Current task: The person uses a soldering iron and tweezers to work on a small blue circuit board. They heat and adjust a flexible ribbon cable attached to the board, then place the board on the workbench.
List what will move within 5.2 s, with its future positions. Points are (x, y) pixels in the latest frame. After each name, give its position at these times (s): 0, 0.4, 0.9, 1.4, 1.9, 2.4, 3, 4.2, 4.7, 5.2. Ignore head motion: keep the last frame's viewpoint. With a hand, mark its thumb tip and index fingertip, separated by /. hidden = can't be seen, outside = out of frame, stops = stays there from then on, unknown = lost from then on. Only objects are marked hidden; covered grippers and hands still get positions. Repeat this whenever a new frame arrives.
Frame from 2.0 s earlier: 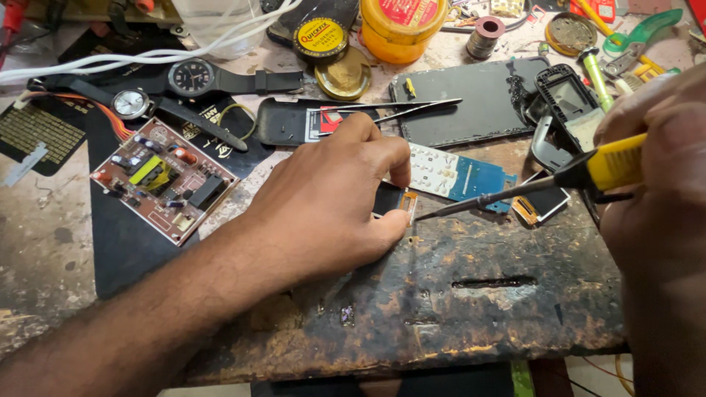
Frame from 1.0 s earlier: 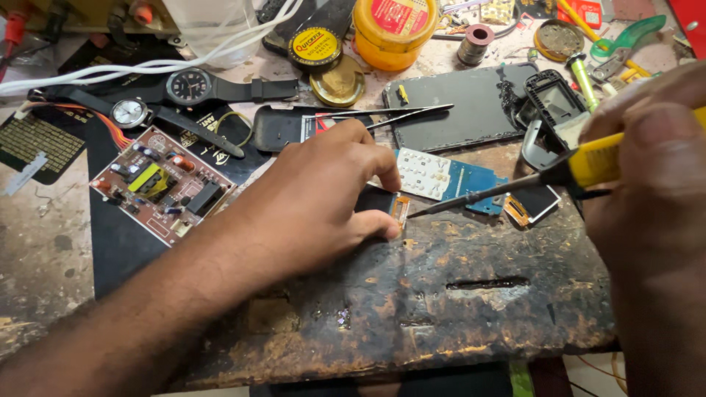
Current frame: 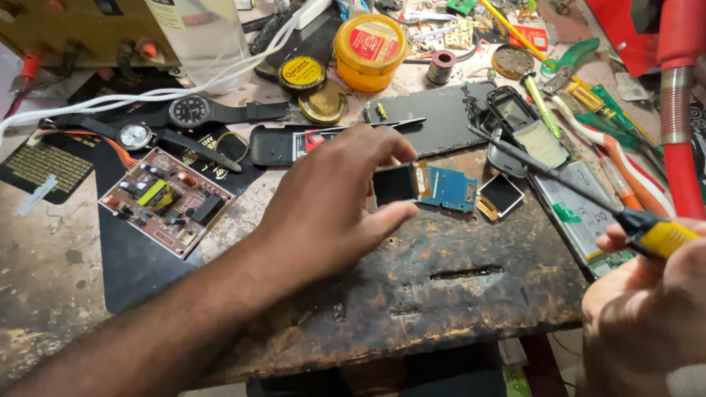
yellow soldering iron: (653, 235) (626, 202) (614, 278) (586, 289) (565, 289) (559, 293) (564, 294) (567, 292) (571, 298) (592, 281)
small LCD screen with orange ribbon cable: (397, 184) (389, 162) (390, 187) (382, 201) (384, 210) (384, 207) (386, 208) (386, 213) (386, 213) (378, 213)
left hand: (415, 212)/(405, 157) (411, 188)/(405, 134) (403, 197)/(401, 182) (388, 183)/(397, 184) (389, 188)/(387, 194) (392, 194)/(387, 203) (391, 194)/(387, 202) (391, 196)/(387, 203) (391, 199)/(388, 205) (386, 191)/(387, 191)
right hand: (669, 272)/(644, 253) (675, 235)/(648, 212) (665, 290)/(652, 269) (616, 286)/(610, 261) (601, 277)/(598, 256) (596, 276)/(593, 258) (597, 276)/(593, 260) (598, 275)/(595, 266) (598, 276)/(595, 270) (597, 269)/(594, 265)

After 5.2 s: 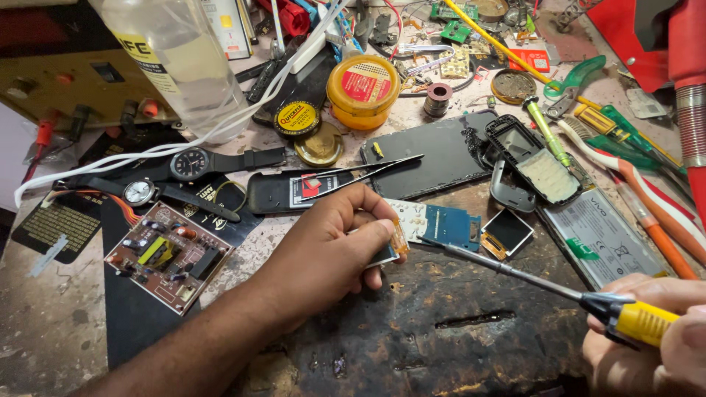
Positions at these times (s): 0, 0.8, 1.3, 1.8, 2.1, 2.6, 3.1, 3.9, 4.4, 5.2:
yellow soldering iron: (624, 315) (609, 308) (604, 309) (605, 311) (606, 313) (609, 317) (608, 321) (611, 326) (639, 320) (611, 209)
small LCD screen with orange ribbon cable: (385, 249) (388, 247) (388, 248) (389, 248) (390, 249) (389, 249) (388, 249) (391, 249) (388, 249) (371, 214)
left hand: (392, 227)/(394, 225) (396, 240)/(395, 241) (398, 242)/(395, 243) (396, 242)/(395, 245) (398, 241)/(394, 245) (395, 241)/(394, 244) (394, 242)/(393, 244) (394, 237)/(392, 236) (395, 234)/(395, 230) (371, 185)/(388, 208)
right hand: (628, 303)/(625, 297) (622, 297)/(622, 297) (615, 292)/(620, 297) (625, 306)/(635, 300) (620, 311)/(632, 308) (579, 319)/(620, 315) (588, 331)/(653, 295) (628, 326)/(659, 306) (669, 307)/(655, 292) (554, 241)/(584, 205)

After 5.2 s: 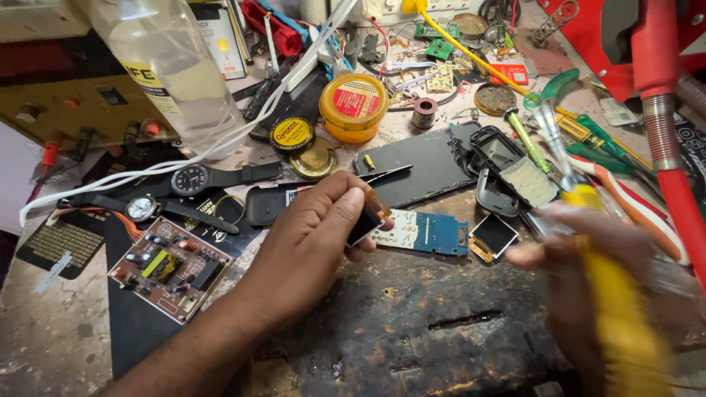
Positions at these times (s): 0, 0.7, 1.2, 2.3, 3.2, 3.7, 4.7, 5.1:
yellow soldering iron: (585, 210) (478, 207) (474, 222) (469, 220) (473, 221) (477, 226) stops
small LCD screen with orange ribbon cable: (365, 222) (397, 278) (406, 277) (411, 275) (398, 265) (393, 271) (390, 272) (390, 278)
small blue circuit board with white keypad: (421, 232) (432, 272) stops
left hand: (364, 194)/(381, 216) (402, 301)/(399, 278) (400, 305)/(404, 280) (395, 302)/(401, 286) (389, 303)/(401, 282) (380, 308)/(397, 290) (379, 312)/(393, 293) (382, 314)/(396, 293)
right hand: (536, 241)/(561, 207) (444, 299)/(451, 237) (442, 306)/(451, 246) (439, 298)/(447, 245) (440, 299)/(454, 252) (440, 306)/(461, 261) stops

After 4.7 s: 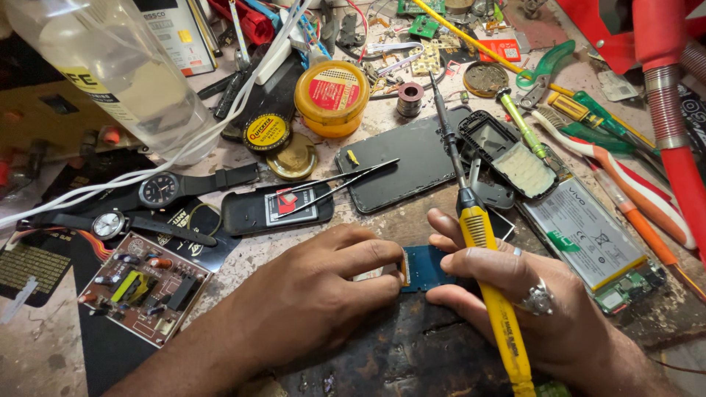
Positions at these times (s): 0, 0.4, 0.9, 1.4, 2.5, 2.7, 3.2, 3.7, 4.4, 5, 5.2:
yellow soldering iron: (474, 221) (476, 221) (477, 223) (465, 184) (469, 205) (467, 207) (469, 205) (537, 193) (652, 235) (646, 248) (622, 222)
small LCD screen with orange ribbon cable: (382, 271) (382, 277) (381, 279) (381, 270) (376, 271) (374, 267) (370, 237) (380, 229) stops
small blue circuit board with white keypad: (422, 268) (423, 270) (423, 270) (422, 262) (410, 266) (409, 267) (407, 264) (411, 267) stops
left hand: (372, 313)/(386, 294) (376, 316)/(389, 294) (375, 317)/(395, 289) (375, 309)/(399, 283) (378, 289)/(384, 243) (379, 278)/(394, 232) (382, 245)/(386, 196) (388, 240)/(388, 205) (391, 243)/(385, 209) stops
right hand: (437, 303)/(458, 256) (438, 303)/(459, 257) (436, 303)/(459, 259) (424, 267)/(450, 216) (427, 294)/(446, 234) (424, 297)/(443, 237) (414, 311)/(451, 240) (498, 252)/(536, 209) (629, 261)/(643, 225) (586, 253)/(618, 226) (575, 226)/(610, 198)

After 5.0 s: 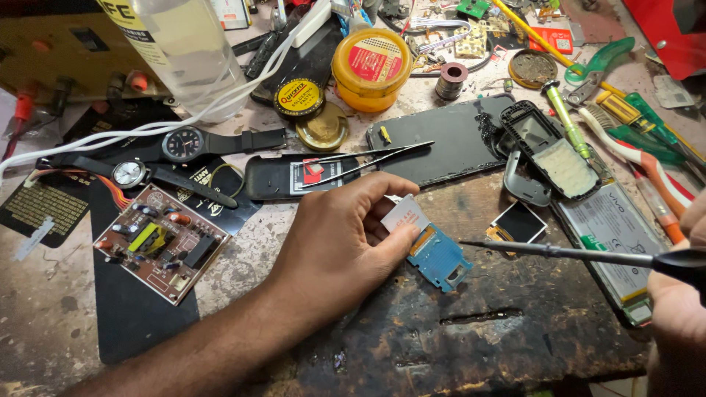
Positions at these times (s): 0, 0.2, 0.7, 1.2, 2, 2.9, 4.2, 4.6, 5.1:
yellow soldering iron: (684, 265) (662, 236) (619, 233) (643, 225) (615, 249) (578, 255) (581, 253) stops
right hand: (615, 263)/(657, 239) (607, 234)/(654, 208) (597, 214)/(648, 202) (609, 215)/(651, 217) (590, 249)/(641, 225) (569, 270)/(623, 244) (577, 247)/(624, 232) (570, 257)/(628, 223) (567, 256)/(625, 218)

